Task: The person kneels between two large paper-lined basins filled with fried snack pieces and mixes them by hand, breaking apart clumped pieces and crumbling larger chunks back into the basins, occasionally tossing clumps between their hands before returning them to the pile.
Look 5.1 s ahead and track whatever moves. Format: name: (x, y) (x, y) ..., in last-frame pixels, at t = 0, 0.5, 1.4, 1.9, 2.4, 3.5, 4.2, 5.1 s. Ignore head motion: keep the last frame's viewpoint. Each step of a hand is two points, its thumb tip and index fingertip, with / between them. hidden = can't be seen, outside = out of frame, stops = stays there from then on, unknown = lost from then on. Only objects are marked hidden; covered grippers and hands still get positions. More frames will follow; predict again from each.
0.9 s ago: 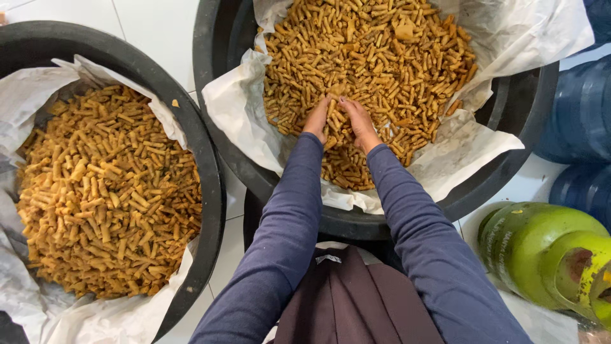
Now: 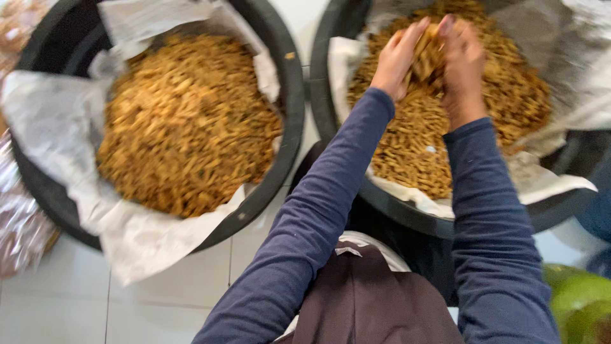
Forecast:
handful of fried snack sticks: (429, 55) (181, 52) hidden hidden hidden hidden hidden hidden
left hand: (420, 16)/(428, 21) (138, 17)/(161, 11) (214, 102)/(182, 87) (214, 101)/(185, 86) (216, 97)/(186, 81) stops
right hand: (450, 21)/(443, 28) (158, 9)/(161, 7) (434, 106)/(437, 99) (415, 128)/(420, 113) (409, 129)/(413, 117) stops

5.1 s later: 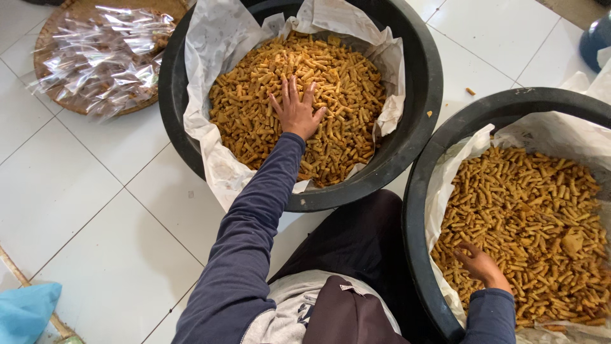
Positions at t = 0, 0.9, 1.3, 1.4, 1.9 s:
left hand: (324, 109)/(313, 83) (318, 112)/(306, 87) (303, 114)/(291, 90) (300, 114)/(288, 89) (297, 117)/(286, 90)
right hand: (451, 249)/(456, 243) (446, 249)/(454, 243) (432, 251)/(440, 242) (432, 252)/(440, 243) (433, 257)/(439, 246)

